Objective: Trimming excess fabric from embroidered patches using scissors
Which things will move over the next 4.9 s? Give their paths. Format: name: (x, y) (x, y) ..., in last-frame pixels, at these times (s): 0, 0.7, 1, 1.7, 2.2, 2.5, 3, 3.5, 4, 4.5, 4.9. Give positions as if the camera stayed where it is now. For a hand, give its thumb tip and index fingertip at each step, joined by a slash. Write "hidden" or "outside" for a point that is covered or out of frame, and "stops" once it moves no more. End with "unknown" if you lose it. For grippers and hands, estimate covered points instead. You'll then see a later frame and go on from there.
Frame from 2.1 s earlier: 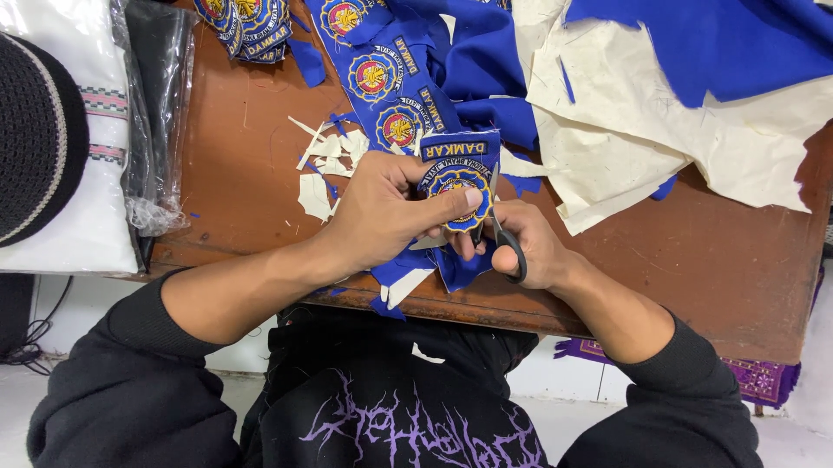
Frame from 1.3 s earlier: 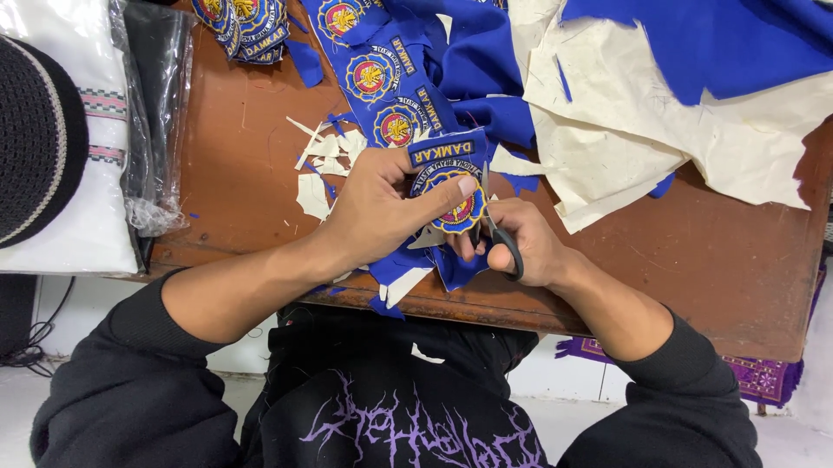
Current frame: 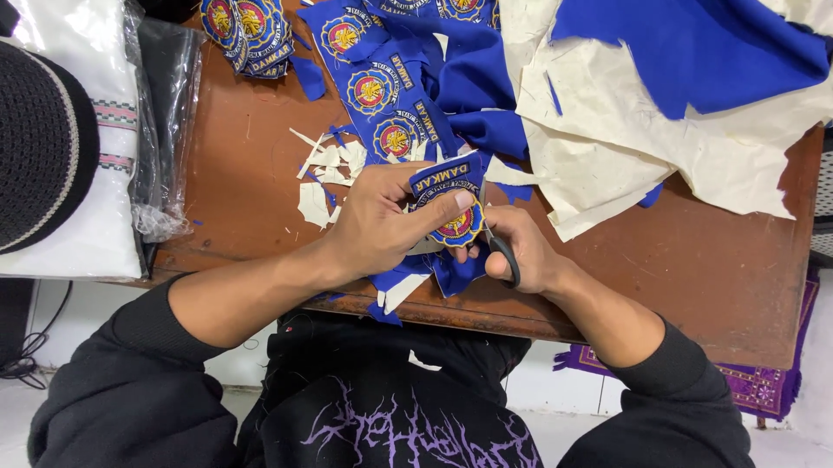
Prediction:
left hand: (463, 202)/(471, 187) (467, 199)/(476, 184) (466, 199)/(476, 184) (466, 198)/(476, 183) (461, 199)/(472, 184) (459, 199)/(471, 182) (457, 199)/(469, 183) (466, 210)/(480, 190) (472, 212)/(486, 198) (471, 208)/(485, 195) (468, 205)/(480, 190)

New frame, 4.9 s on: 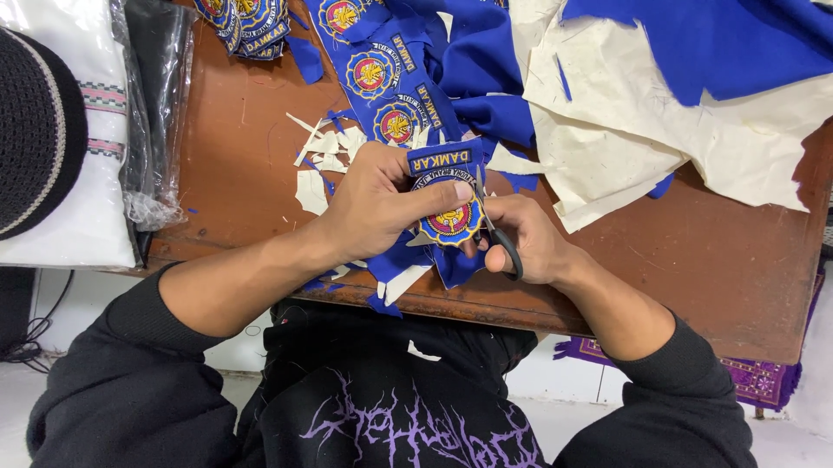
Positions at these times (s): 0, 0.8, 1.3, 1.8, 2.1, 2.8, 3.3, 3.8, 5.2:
blue embroidered DAMKAR patch: (446, 192) (420, 137) (443, 161) (461, 171) (459, 168) (480, 225) (480, 224) (473, 220) (470, 156)
black-handled scissors: (491, 225) (483, 210) (533, 161) (536, 159) (541, 154) (516, 159) (503, 181) (488, 199) (513, 146)
left hand: (471, 192)/(484, 177) (441, 135)/(448, 118) (457, 165)/(460, 144) (477, 185)/(459, 155) (485, 191)/(478, 153) (487, 252)/(503, 237) (492, 256)/(502, 240) (487, 250)/(491, 240) (479, 157)/(491, 143)
right hand: (493, 268)/(465, 252) (474, 253)/(467, 246) (485, 177)/(487, 190) (480, 180)/(487, 177) (485, 174)/(492, 171) (469, 187)/(482, 189) (459, 203)/(469, 195) (459, 207)/(477, 204) (478, 174)/(486, 182)

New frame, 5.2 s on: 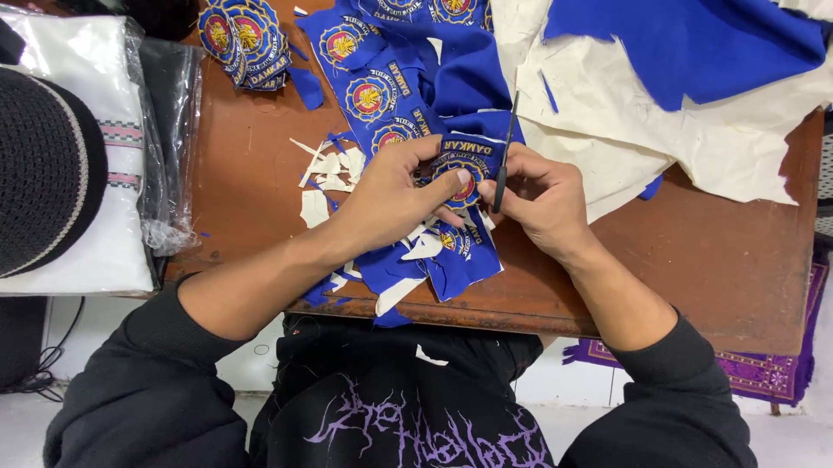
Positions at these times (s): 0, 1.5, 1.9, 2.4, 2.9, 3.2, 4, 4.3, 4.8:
blue embroidered DAMKAR patch: (465, 170) (464, 180) (468, 175) (468, 168) (471, 168) (456, 150) (444, 140) (446, 142) (448, 146)
black-handled scissors: (505, 159) (513, 150) (516, 149) (520, 146) (519, 144) (525, 143) (493, 195) (500, 201) (500, 202)
left hand: (474, 171)/(484, 158) (467, 185)/(468, 190) (475, 200)/(471, 200) (480, 196)/(463, 205) (474, 200)/(466, 207) (477, 175)/(468, 185) (445, 152)/(447, 170) (451, 158)/(451, 176) (450, 164)/(451, 180)
right hand: (473, 187)/(482, 193) (484, 177)/(495, 185) (487, 176)/(496, 185) (487, 171)/(499, 181) (487, 169)/(498, 177) (493, 172)/(503, 187) (487, 230)/(492, 231) (502, 234)/(498, 238) (507, 236)/(498, 242)

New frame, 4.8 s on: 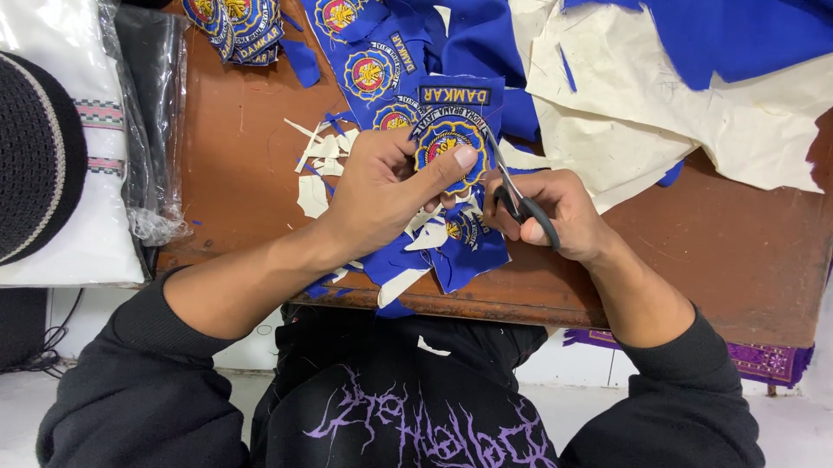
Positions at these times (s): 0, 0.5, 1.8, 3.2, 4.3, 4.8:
blue embroidered DAMKAR patch: (457, 131) (454, 132) (451, 150) (450, 146) (470, 167) (477, 171)
black-handled scissors: (513, 194) (508, 194) (497, 200) (493, 201) (581, 125) (567, 146)
left hand: (459, 152)/(460, 169) (459, 155)/(458, 177) (470, 163)/(479, 160) (475, 166)/(482, 161) (500, 197)/(493, 192) (486, 200)/(481, 192)
right hand: (521, 232)/(509, 235) (512, 232)/(506, 235) (499, 237)/(483, 230) (489, 232)/(479, 230) (522, 175)/(546, 120) (501, 168)/(553, 140)

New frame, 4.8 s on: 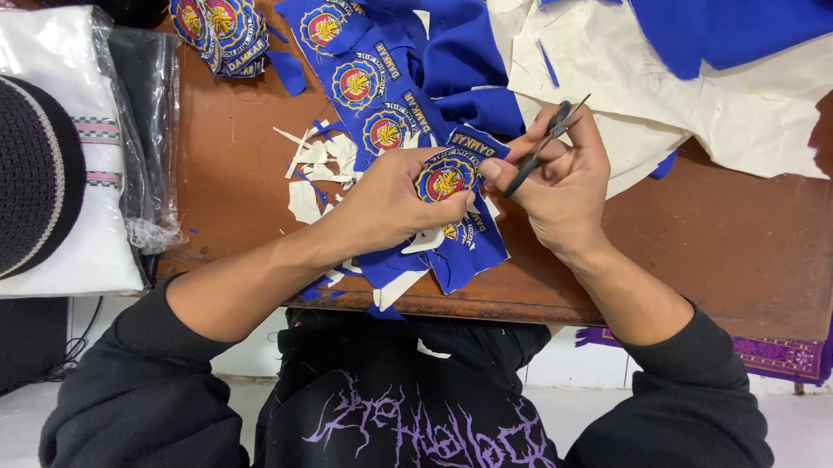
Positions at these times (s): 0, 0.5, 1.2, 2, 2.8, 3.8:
blue embroidered DAMKAR patch: (459, 169) (474, 141) (474, 137) (433, 145) (423, 135) (437, 151)
black-handled scissors: (547, 140) (575, 134) (576, 121) (524, 147) (500, 192) (496, 199)
left hand: (469, 198)/(466, 190) (471, 217)/(463, 221) (429, 120)/(458, 129) (449, 141)/(450, 138) (436, 139)/(425, 142) (446, 157)/(398, 178)
right hand: (482, 165)/(532, 135) (498, 140)/(552, 123) (502, 136)/(549, 114) (488, 196)/(483, 177) (481, 243)/(504, 227) (484, 245)/(537, 215)

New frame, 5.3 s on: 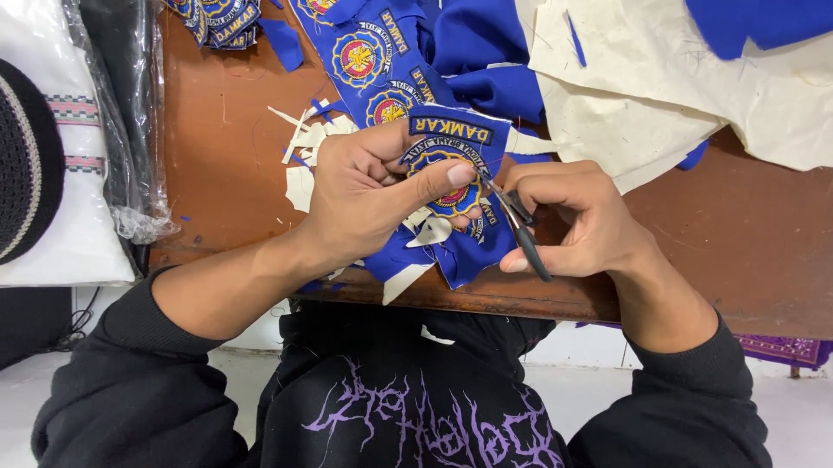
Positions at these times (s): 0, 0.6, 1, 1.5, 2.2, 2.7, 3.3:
black-handled scissors: (513, 218) (514, 213) (509, 209) (507, 209) (505, 207) (498, 204) (543, 140)
left hand: (465, 169)/(395, 194) (462, 163)/(456, 152) (460, 161)/(402, 192) (456, 158)/(445, 174) (453, 162)/(461, 155) (458, 161)/(462, 150) (464, 159)/(455, 131)
right hand: (498, 263)/(547, 230) (506, 259)/(547, 232) (513, 251)/(528, 248) (509, 249)/(489, 231) (511, 255)/(463, 221) (497, 246)/(466, 218) (500, 168)/(520, 183)

